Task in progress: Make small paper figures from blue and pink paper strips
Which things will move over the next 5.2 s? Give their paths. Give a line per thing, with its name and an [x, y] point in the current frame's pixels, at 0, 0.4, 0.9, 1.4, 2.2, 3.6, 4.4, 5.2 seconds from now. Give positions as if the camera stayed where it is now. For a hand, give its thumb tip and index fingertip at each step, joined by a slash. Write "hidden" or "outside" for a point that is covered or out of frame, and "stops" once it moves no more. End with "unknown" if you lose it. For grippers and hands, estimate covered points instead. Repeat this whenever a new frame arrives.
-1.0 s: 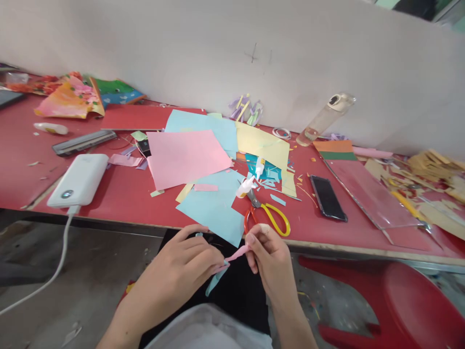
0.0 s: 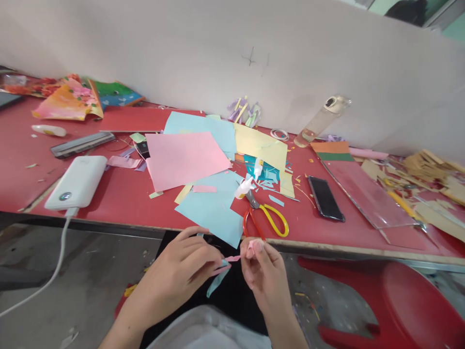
blue and pink paper figure: [218, 272] [214, 263] [206, 261] [204, 182] [214, 164] stops
crumpled pink paper strip: [245, 252] [236, 254] [257, 237] [246, 230] [243, 230] [270, 201] [267, 197] [267, 197]
large pink paper sheet: [185, 159] [185, 159] [185, 159] [185, 159] [185, 159] [187, 146] [191, 131] [177, 166]
red and yellow scissors: [261, 213] [261, 213] [261, 213] [261, 213] [261, 213] [261, 213] [267, 207] [284, 208]
left hand: [217, 261]/[220, 270] [212, 248]/[218, 255] [202, 241]/[203, 246] [200, 176]/[201, 173] [212, 230]/[220, 235] [149, 137]/[165, 135] [131, 148]/[133, 133] [164, 199]/[164, 186]
right hand: [252, 238]/[244, 254] [245, 252]/[234, 258] [260, 241]/[260, 227] [248, 236]/[247, 225] [251, 231]/[247, 227] [261, 233]/[267, 224] [270, 220]/[267, 209] [274, 219]/[280, 210]

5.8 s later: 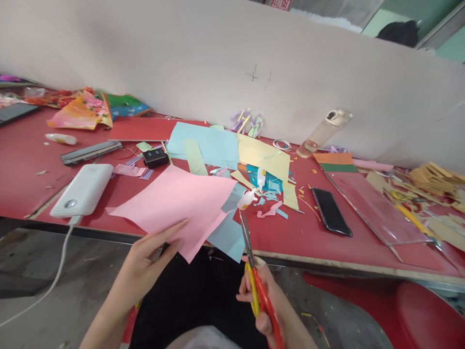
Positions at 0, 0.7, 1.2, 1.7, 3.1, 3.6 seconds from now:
large pink paper sheet: [179, 206] [174, 218] [174, 217] [157, 203] [188, 225] [189, 225]
red and yellow scissors: [254, 276] [245, 279] [252, 272] [226, 291] [229, 286] [229, 286]
left hand: [182, 239]/[186, 220] [171, 250]/[179, 230] [170, 248]/[176, 228] [194, 229]/[175, 198] [208, 246]/[202, 219] [208, 247]/[202, 222]
right hand: [264, 305]/[242, 257] [238, 285]/[231, 273] [245, 272]/[240, 263] [211, 302]/[214, 274] [214, 311]/[213, 265] [213, 311]/[212, 263]

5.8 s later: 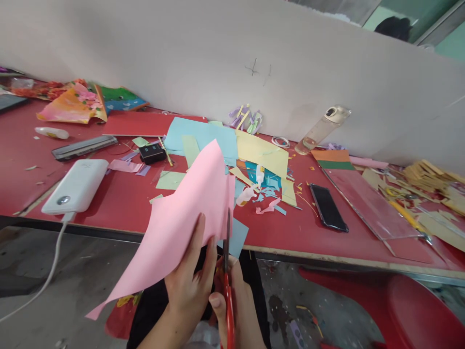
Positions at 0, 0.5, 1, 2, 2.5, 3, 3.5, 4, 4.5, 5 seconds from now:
red and yellow scissors: [227, 277] [227, 278] [227, 280] [227, 273] [226, 271] [227, 268] [228, 262] [228, 262] [228, 259] [231, 251]
right hand: [212, 295]/[211, 260] [210, 295]/[212, 258] [206, 288]/[211, 262] [199, 285]/[209, 261] [196, 281]/[208, 255] [201, 283]/[209, 254] [208, 281]/[214, 249] [213, 280]/[215, 249] [213, 272]/[216, 247] [214, 258]/[218, 242]

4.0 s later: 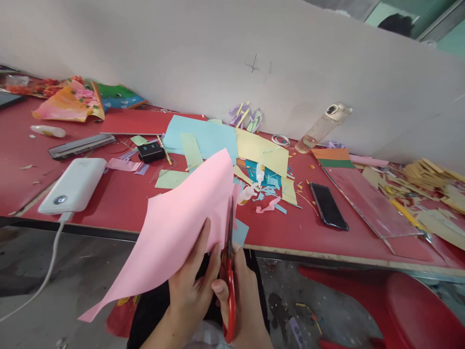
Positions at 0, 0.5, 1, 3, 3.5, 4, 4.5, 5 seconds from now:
blue and pink paper figure: hidden hidden hidden [224, 174] [224, 174] [220, 173] [246, 166] [229, 238]
large pink paper sheet: [185, 224] [185, 224] [182, 228] hidden hidden [171, 184] [177, 198] [177, 198]
red and yellow scissors: [229, 262] [229, 259] [232, 251] [279, 213] stops
thin straight pink paper strip: hidden hidden hidden [234, 201] [237, 200] [242, 204] [248, 211] [258, 220]
right hand: [213, 281]/[215, 248] [213, 273]/[216, 247] [215, 259]/[219, 242] [251, 218]/[238, 212] [235, 218]/[229, 217] [235, 215]/[230, 218] [242, 215]/[234, 215] [263, 220]/[256, 219]

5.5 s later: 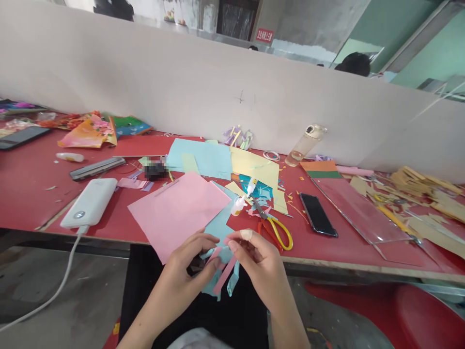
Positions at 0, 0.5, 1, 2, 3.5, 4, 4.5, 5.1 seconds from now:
blue and pink paper figure: [222, 268] [226, 287] [234, 294] [222, 250] [212, 238] [212, 240] [215, 245] [216, 241]
thin straight pink paper strip: [227, 242] [227, 257] [235, 259] [228, 227] [229, 228] [227, 232] [220, 227] [224, 226]
left hand: [217, 255]/[220, 256] [220, 265]/[218, 270] [222, 267]/[243, 264] [223, 229]/[227, 231] [217, 221]/[219, 223] [216, 224]/[216, 227] [218, 224]/[219, 229] [218, 228]/[223, 230]
right hand: [230, 240]/[226, 241] [234, 255]/[230, 264] [239, 257]/[234, 265] [230, 228]/[225, 229] unknown

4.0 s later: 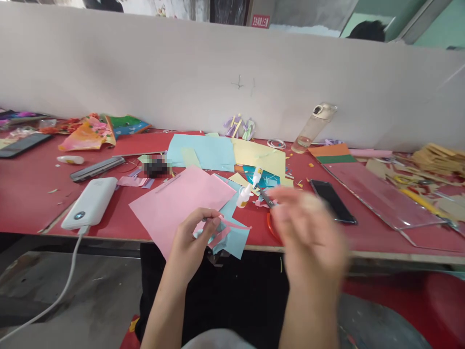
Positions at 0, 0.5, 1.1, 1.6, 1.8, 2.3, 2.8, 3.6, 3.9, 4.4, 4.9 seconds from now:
blue and pink paper figure: [216, 234] [220, 239] [220, 235] [220, 224] [222, 224] [220, 232] [219, 234] [237, 229] [242, 231] [225, 231] [220, 234]
thin straight pink paper strip: [232, 224] [224, 219] [229, 219] [228, 213] [228, 212] [225, 217] [229, 220] [250, 219] [251, 218] [232, 217] [224, 216]
left hand: [220, 216]/[221, 220] [222, 216]/[224, 222] [223, 221]/[229, 222] [221, 215]/[226, 220] [220, 213]/[225, 218] [218, 218]/[222, 224] [218, 223]/[225, 221] [242, 218]/[243, 222] [246, 214]/[246, 223] [227, 211]/[228, 222] [220, 207]/[220, 221]
right hand: [265, 214]/[261, 205] [227, 217]/[227, 225] [231, 218]/[228, 224] [233, 214]/[229, 217] [233, 213]/[229, 215] [232, 219]/[228, 222] [232, 220]/[229, 224] [256, 220]/[248, 221] [258, 220]/[251, 221] [237, 216]/[233, 224] [227, 217]/[226, 223]

